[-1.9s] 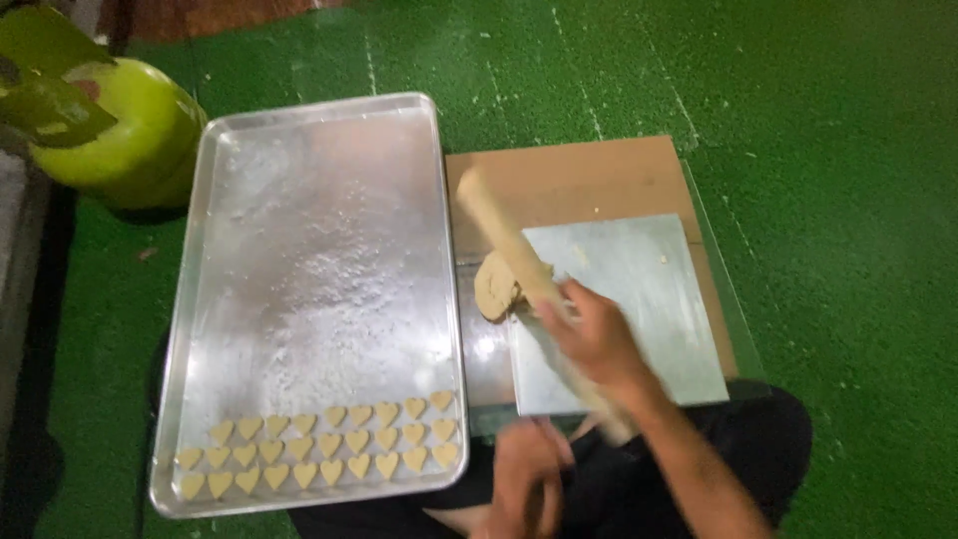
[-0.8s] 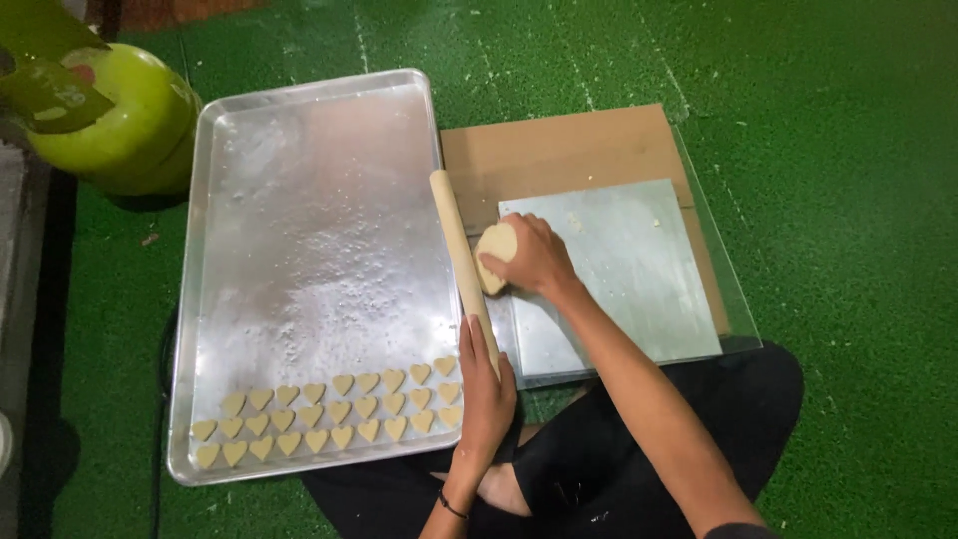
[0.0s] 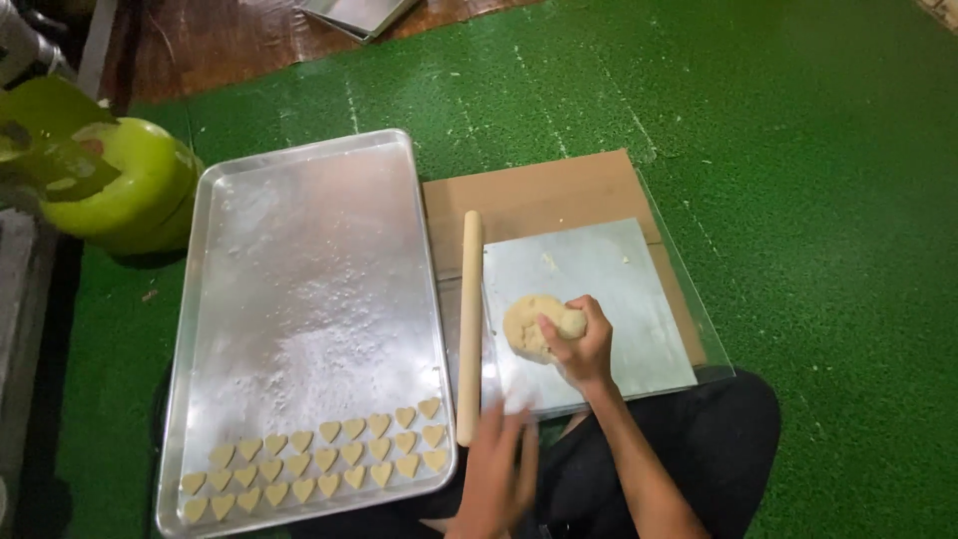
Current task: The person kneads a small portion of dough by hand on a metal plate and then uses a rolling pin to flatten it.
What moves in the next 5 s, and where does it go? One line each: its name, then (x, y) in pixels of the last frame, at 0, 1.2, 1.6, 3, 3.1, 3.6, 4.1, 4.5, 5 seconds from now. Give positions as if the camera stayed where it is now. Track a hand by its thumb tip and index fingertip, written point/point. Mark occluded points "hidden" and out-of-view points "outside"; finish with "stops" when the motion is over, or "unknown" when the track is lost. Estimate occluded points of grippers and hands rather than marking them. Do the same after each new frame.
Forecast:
lump of pale dough: (542, 326) (559, 343) (553, 346) (549, 317) (549, 324) (565, 345) (557, 345) (559, 351) (560, 368)
right hand: (542, 325)/(563, 316) (549, 358)/(544, 319) (538, 358)/(540, 324) (556, 302)/(555, 310) (559, 302)/(557, 309) (585, 310)/(572, 306) (543, 333)/(562, 322) (545, 328)/(560, 337) (547, 341)/(542, 333)

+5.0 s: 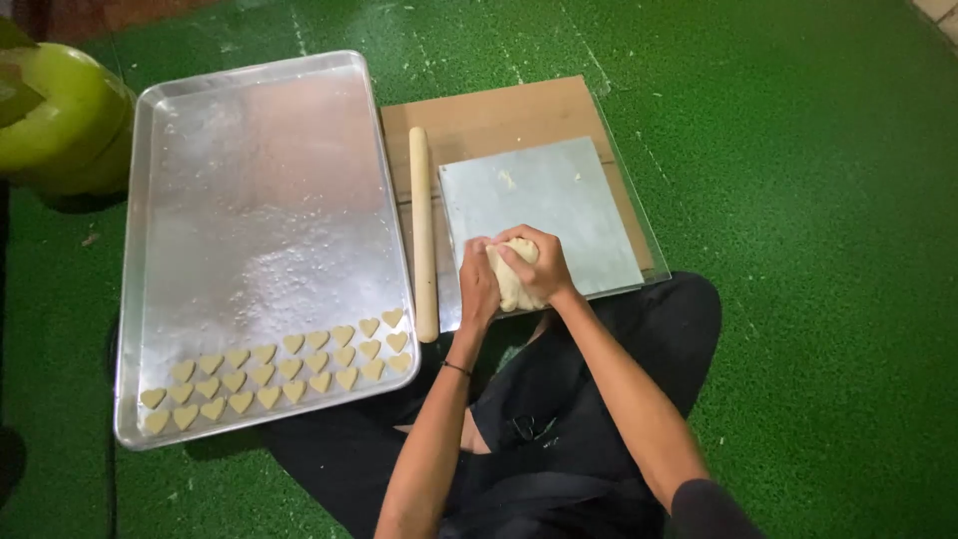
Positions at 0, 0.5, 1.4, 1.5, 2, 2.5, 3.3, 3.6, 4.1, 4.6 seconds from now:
lump of pale dough: (515, 274) (507, 271) (501, 309) (508, 294) (508, 256) (514, 252) (499, 261) (515, 276) (522, 266) (522, 293)
left hand: (476, 243)/(483, 240) (493, 256)/(486, 236) (463, 260)/(491, 228) (453, 264)/(489, 232) (503, 264)/(489, 233) (503, 259)/(496, 236) (479, 234)/(483, 239) (494, 240)/(499, 268) (550, 288)/(536, 274) (547, 301)/(511, 259)
right hand: (503, 252)/(498, 246) (519, 234)/(519, 234) (512, 270)/(512, 289) (529, 256)/(524, 273) (493, 268)/(498, 227) (506, 239)/(518, 240) (503, 253)/(505, 229) (541, 279)/(505, 239) (548, 230)/(514, 231) (552, 249)/(551, 276)

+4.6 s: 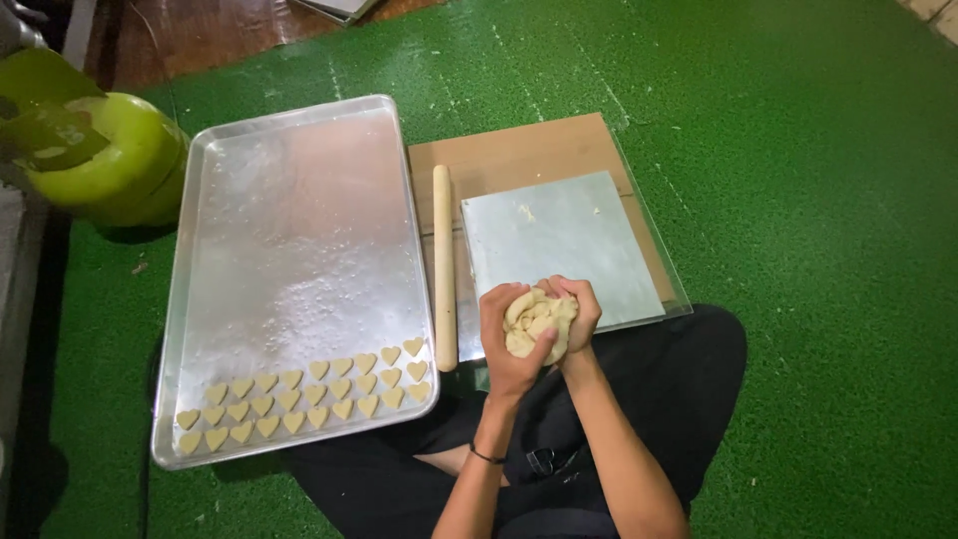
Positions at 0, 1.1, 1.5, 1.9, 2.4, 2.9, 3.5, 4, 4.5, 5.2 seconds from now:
lump of pale dough: (537, 323) (518, 311) (513, 284) (513, 283) (517, 286) (548, 277) (553, 293) (552, 298) (543, 284) (522, 298)
left hand: (561, 334)/(526, 290) (520, 315)/(503, 280) (499, 285)/(485, 277) (512, 273)/(492, 257) (509, 257)/(516, 275) (529, 274)/(541, 250) (540, 266)/(545, 272) (541, 260)/(547, 295) (513, 240)/(524, 265) (499, 240)/(519, 255)
right hand: (568, 279)/(567, 305) (543, 265)/(526, 283) (514, 279)/(521, 269) (519, 268)/(527, 288) (524, 260)/(532, 281) (537, 269)/(561, 254) (558, 273)/(560, 283) (556, 273)/(562, 293) (543, 270)/(558, 238) (510, 282)/(520, 284)

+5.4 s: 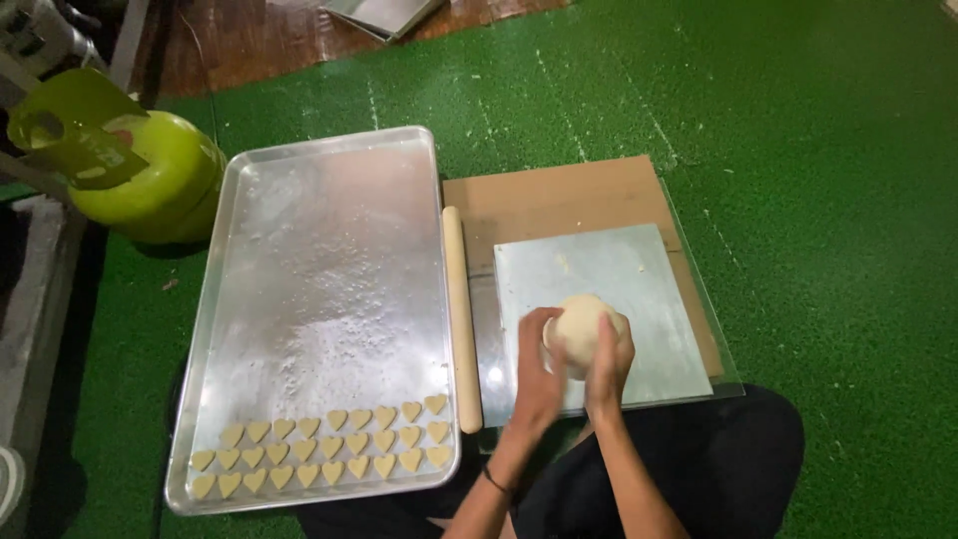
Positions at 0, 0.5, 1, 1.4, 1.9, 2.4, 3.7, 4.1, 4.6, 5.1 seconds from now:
lump of pale dough: (581, 332) (531, 338) (574, 372) (560, 376) (574, 340) (570, 343) (562, 346) (582, 362) (578, 352) (573, 354)
left hand: (560, 328)/(552, 305) (543, 329)/(519, 306) (614, 401)/(578, 340) (563, 399)/(555, 330) (560, 351)/(555, 318) (559, 325)/(566, 308) (539, 320)/(557, 335) (587, 362)/(572, 326) (571, 318)/(583, 315) (569, 306)/(574, 348)
right hand: (600, 317)/(587, 317) (563, 343)/(557, 323) (602, 334)/(577, 335) (582, 328)/(587, 358) (571, 326)/(580, 296) (568, 356)/(575, 312) (563, 333)/(569, 339) (594, 356)/(598, 332) (580, 328)/(582, 312) (581, 321)/(590, 353)

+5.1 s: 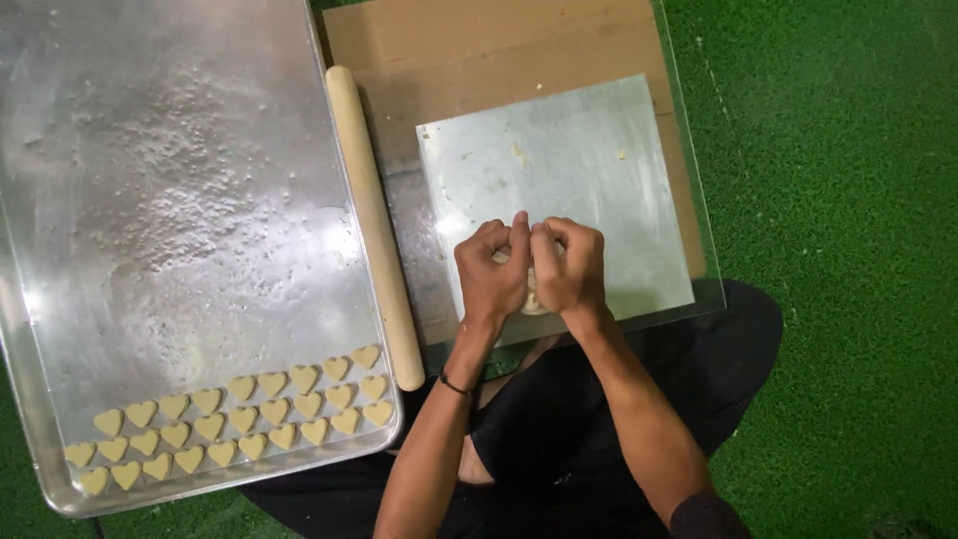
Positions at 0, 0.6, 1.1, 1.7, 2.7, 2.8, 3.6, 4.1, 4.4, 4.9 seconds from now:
lump of pale dough: (528, 275) (544, 278) (555, 277) (541, 284) (541, 246) (541, 240) (540, 230) (531, 228) (523, 239) (504, 207)
left hand: (522, 215)/(530, 269) (535, 257)/(537, 240) (537, 247)/(548, 266) (531, 227)/(541, 276) (543, 244)/(529, 205) (539, 233)/(530, 201) (524, 212)/(526, 196) (512, 213)/(534, 188) (498, 221)/(534, 195) (454, 189)/(466, 160)
right hand: (537, 230)/(549, 270) (574, 219)/(575, 194) (540, 247)/(548, 242) (542, 234)/(531, 243) (540, 264)/(537, 205) (539, 258)/(538, 205) (533, 233)/(561, 188) (523, 211)/(545, 190) (510, 224)/(516, 215) (538, 210)/(536, 167)

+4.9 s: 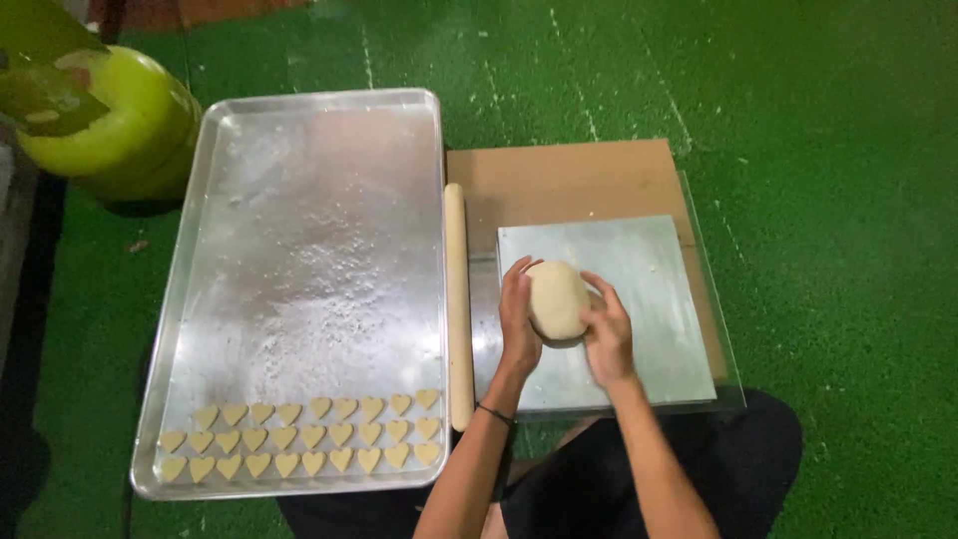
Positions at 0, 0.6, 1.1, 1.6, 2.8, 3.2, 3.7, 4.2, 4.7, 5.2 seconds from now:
lump of pale dough: (555, 299) (565, 305) (567, 318) (555, 322) (565, 327) (563, 322) (554, 310) (522, 310) (544, 299) (533, 307)
left hand: (519, 278)/(529, 261) (528, 293)/(526, 254) (554, 315)/(554, 272) (519, 292)/(551, 278) (548, 311)/(557, 296) (536, 316)/(557, 296) (531, 298)/(544, 282) (488, 298)/(517, 283) (534, 295)/(526, 274) (500, 293)/(526, 276)
right hand: (583, 305)/(584, 274) (590, 278)/(577, 269) (571, 275)/(570, 301) (550, 338)/(561, 278) (572, 302)/(567, 299) (564, 302)/(561, 314) (552, 309)/(570, 280) (505, 314)/(522, 295) (546, 280)/(554, 274) (512, 318)/(525, 279)

